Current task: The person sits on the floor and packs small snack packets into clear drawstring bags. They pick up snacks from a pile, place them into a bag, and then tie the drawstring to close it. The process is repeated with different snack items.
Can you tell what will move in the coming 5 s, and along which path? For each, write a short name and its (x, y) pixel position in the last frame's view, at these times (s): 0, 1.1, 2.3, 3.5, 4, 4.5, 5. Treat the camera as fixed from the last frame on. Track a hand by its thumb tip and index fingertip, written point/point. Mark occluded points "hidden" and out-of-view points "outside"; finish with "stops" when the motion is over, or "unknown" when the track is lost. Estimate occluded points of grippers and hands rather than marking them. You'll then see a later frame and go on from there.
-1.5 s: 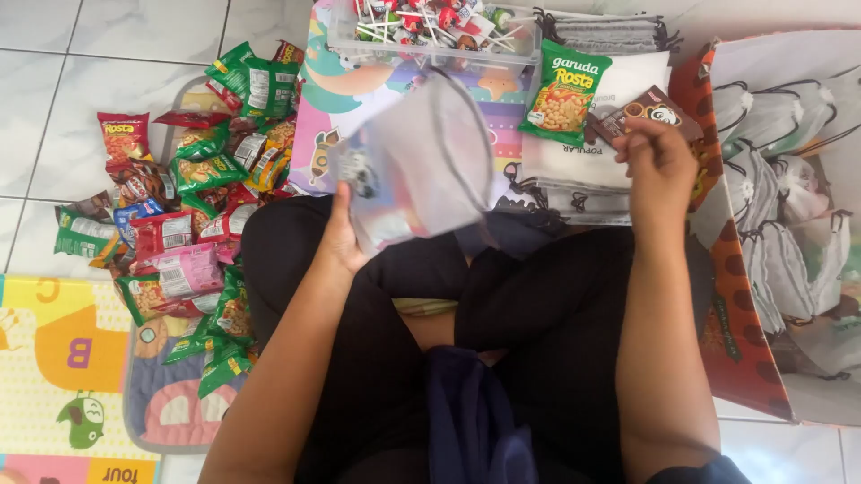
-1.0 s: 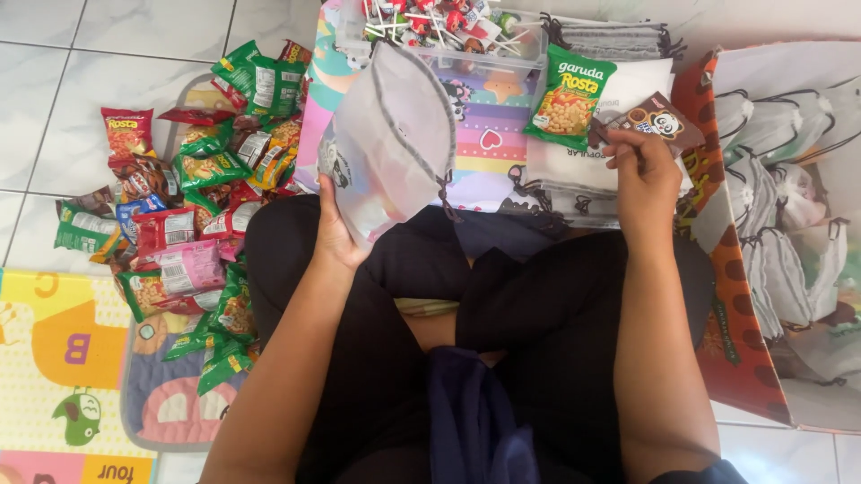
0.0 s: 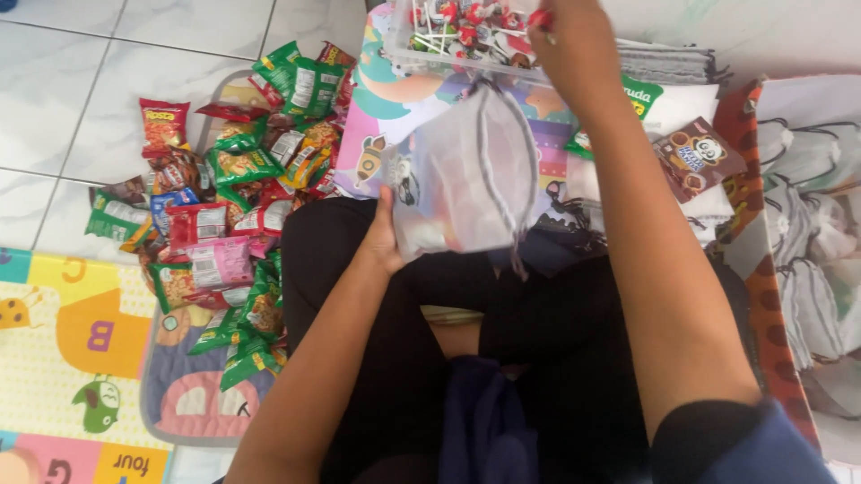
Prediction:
clear drawstring bag with blue and red snacks: (460, 175) (521, 201) (533, 186) (540, 181) (536, 176) (537, 180) (543, 184)
red-wrapped lollipop: (541, 21) hidden (472, 230) hidden hidden hidden hidden
left hand: (384, 188)/(436, 181) (431, 198)/(438, 183) (411, 203)/(432, 174) (461, 233)/(499, 191) (464, 231)/(494, 194) (465, 233)/(494, 196) (474, 233)/(493, 208)
right hand: (541, 29)/(544, 28) (529, 227)/(522, 237) (568, 208)/(577, 111) (522, 227)/(500, 192) stops

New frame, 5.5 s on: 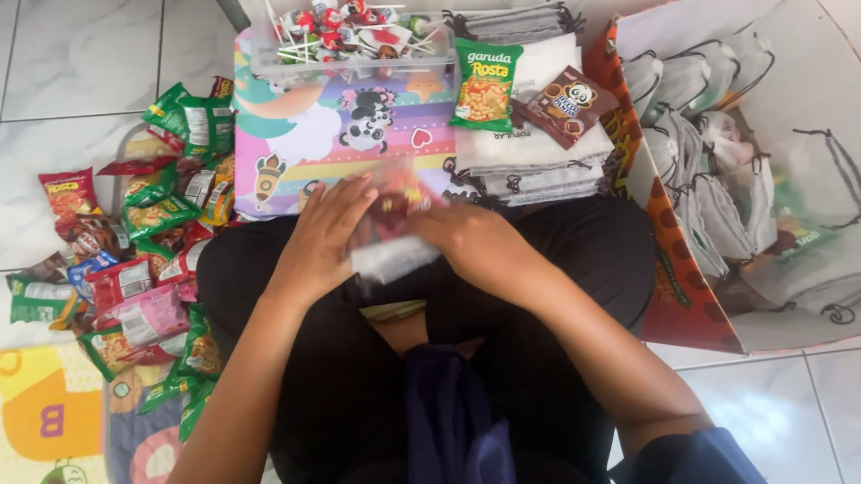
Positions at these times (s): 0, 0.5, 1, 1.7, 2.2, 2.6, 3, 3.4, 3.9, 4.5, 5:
clear drawstring bag with blue and red snacks: (394, 226) (448, 255) (628, 276) (763, 292) (767, 291) (761, 278) stops
clear drawstring bag with bear print: hidden hidden hidden hidden (524, 107) (524, 107) (524, 107) (487, 89) (361, 147) (367, 143) (367, 143)
yellow-orange snack packet: (219, 198) (219, 198) (219, 198) (219, 198) (219, 198) (219, 198) (219, 198) (219, 198) (219, 198) (231, 195) (238, 193)
left hand: (381, 251)/(378, 187) (429, 273)/(451, 228) (429, 252)/(438, 219) (424, 256)/(432, 231) (343, 206)/(359, 185) (340, 201)/(349, 187) (348, 203)/(351, 188) (347, 202)/(349, 189) (282, 194)/(281, 182) (194, 175)/(195, 166) (248, 202)/(242, 181)
right hand: (431, 232)/(408, 233) (492, 255)/(457, 231) unknown

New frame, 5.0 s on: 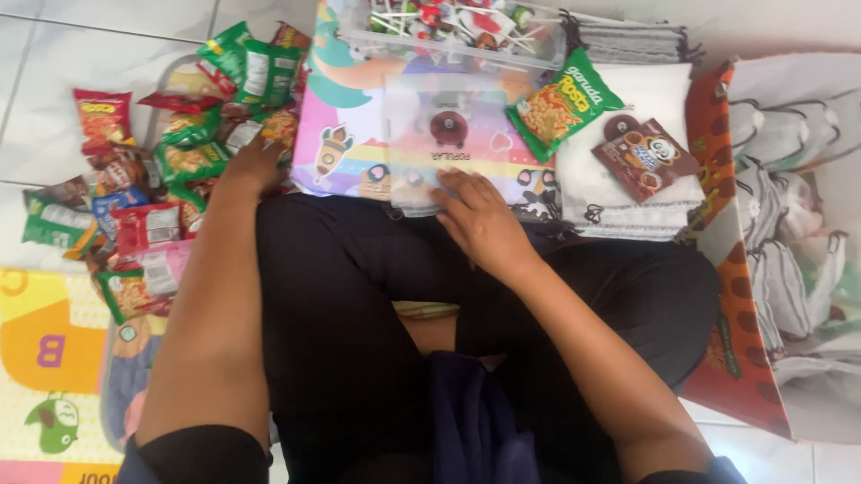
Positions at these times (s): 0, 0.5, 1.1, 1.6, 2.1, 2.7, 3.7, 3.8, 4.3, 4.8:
clear drawstring bag with bear print: (444, 141) (444, 141) (444, 141) (444, 141) (444, 141) (444, 141) (438, 143) (437, 144) (431, 146) (420, 185)
green Garuda Rosta packet: (562, 105) (562, 105) (562, 105) (562, 105) (562, 105) (562, 105) (559, 103) (556, 102) (540, 160) (518, 185)
yellow-orange snack packet: (280, 155) (277, 159) (372, 164) (474, 200) (474, 203) (672, 129) (634, 158) stops
left hand: (289, 166)/(287, 142) (272, 169)/(276, 152) (368, 180)/(307, 129) (455, 193)/(428, 152) (463, 195)/(467, 170) (447, 209)/(448, 181) (450, 215)/(443, 209) (449, 214)/(443, 208) (445, 197)/(437, 206) (485, 207)/(474, 217)
right hand: (440, 216)/(433, 192) (439, 217)/(434, 192) (459, 212)/(451, 181) (486, 198)/(487, 195) (495, 189)/(494, 204) (704, 125)/(699, 136) (606, 100)/(631, 77) (597, 96)/(621, 75) (578, 184)/(588, 153) (542, 199)/(550, 179)

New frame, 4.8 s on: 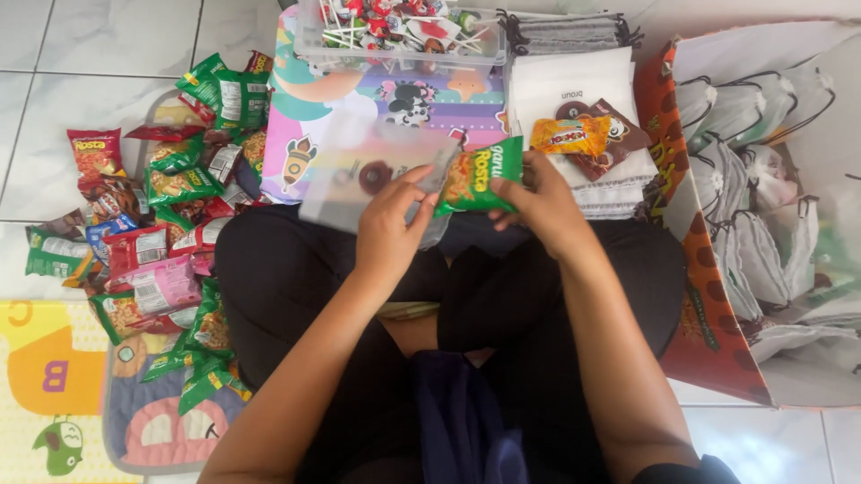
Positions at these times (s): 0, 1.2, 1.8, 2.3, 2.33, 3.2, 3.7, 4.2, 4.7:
clear drawstring bag with bear print: (377, 181) (453, 193) (437, 220) (410, 173) (410, 173) (416, 178) (430, 218) (434, 229) (419, 192)
green Garuda Rosta packet: (480, 177) (433, 176) (406, 199) (368, 167) (368, 167) (374, 167) (400, 193) (406, 204) (381, 181)
yellow-orange snack packet: (570, 136) (570, 136) (570, 136) (570, 136) (570, 136) (525, 138) (413, 242) (393, 260) (393, 242)
left hand: (435, 195)/(425, 205) (392, 176)/(354, 131) (395, 214)/(404, 194) (356, 183)/(374, 171) (355, 183)/(373, 171) (362, 180)/(372, 173) (384, 202)/(393, 196) (386, 210)/(395, 204) (362, 188)/(384, 181)
right hand: (489, 183)/(499, 165) (473, 194)/(481, 161) (467, 192)/(461, 178) (650, 130)/(650, 113) (656, 130)/(658, 112) (556, 145)/(561, 141) (463, 223)/(454, 193) (441, 241)/(434, 215) (488, 177)/(469, 145)

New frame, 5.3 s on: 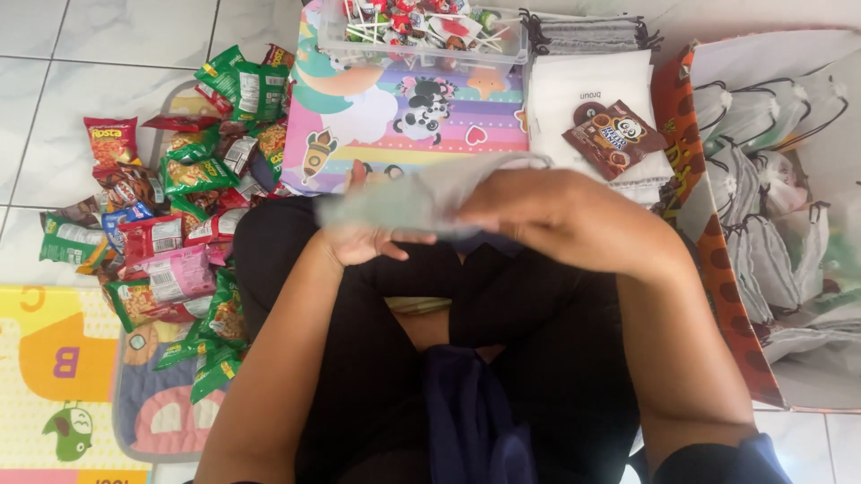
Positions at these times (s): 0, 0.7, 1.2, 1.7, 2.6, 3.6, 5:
clear drawstring bag with bear print: (424, 202) (433, 177) (435, 177) (436, 179) (450, 200) (454, 216) (437, 169)
green Garuda Rosta packet: (383, 208) (410, 206) (413, 206) (411, 208) (399, 224) hidden (414, 214)
brown Hello Panda packet: (615, 140) (611, 140) (611, 135) (551, 154) (452, 205) (425, 206) (390, 160)
yellow-orange snack packet: (402, 195) (393, 145) (396, 147) (396, 148) hidden hidden hidden
left hand: (385, 180)/(437, 205) (375, 176)/(394, 168) (380, 177)/(391, 164) (381, 173)/(394, 168) (393, 191)/(407, 184) (393, 208)/(411, 211) (378, 186)/(400, 177)
right hand: (493, 223)/(460, 214) (642, 134)/(666, 109) (635, 137)/(652, 108) (562, 157)/(580, 134) (479, 220)/(471, 200) (467, 219)/(454, 202) (448, 5)/outside

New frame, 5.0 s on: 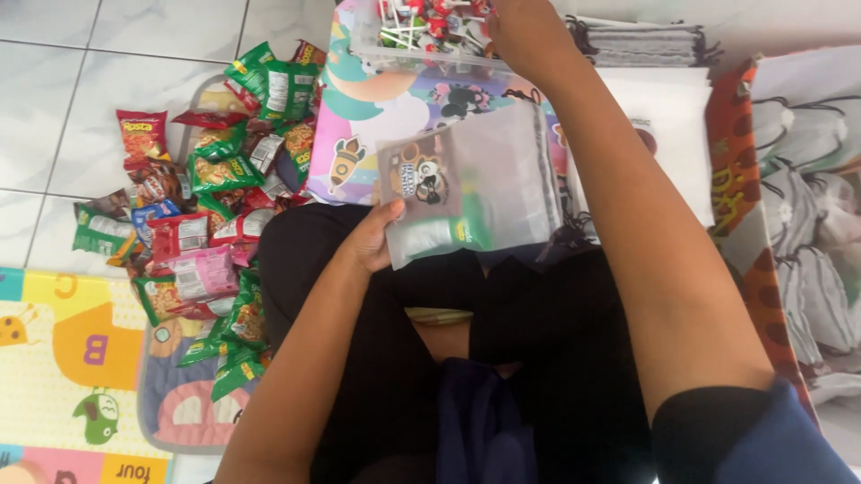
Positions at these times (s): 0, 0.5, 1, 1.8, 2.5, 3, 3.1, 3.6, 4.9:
clear drawstring bag with bear print: (468, 186) (469, 186) (467, 187) (464, 198) (465, 195) (467, 190) (463, 183) (475, 152) (488, 174)
green Garuda Rosta packet: (441, 231) (445, 233) (441, 232) (443, 237) (446, 234) (446, 235) (446, 231) (469, 205) (511, 147)
red-wrapped lollipop: (487, 27) hidden hidden (480, 202) (462, 222) (456, 227) (455, 224) (486, 203) hidden
left hand: (406, 202)/(429, 190) (408, 203)/(427, 186) (408, 203)/(433, 192) (410, 204)/(425, 191) (411, 205)/(425, 189) (407, 204)/(425, 187) (404, 203)/(423, 186) (400, 202)/(413, 161) (442, 248)/(482, 208)

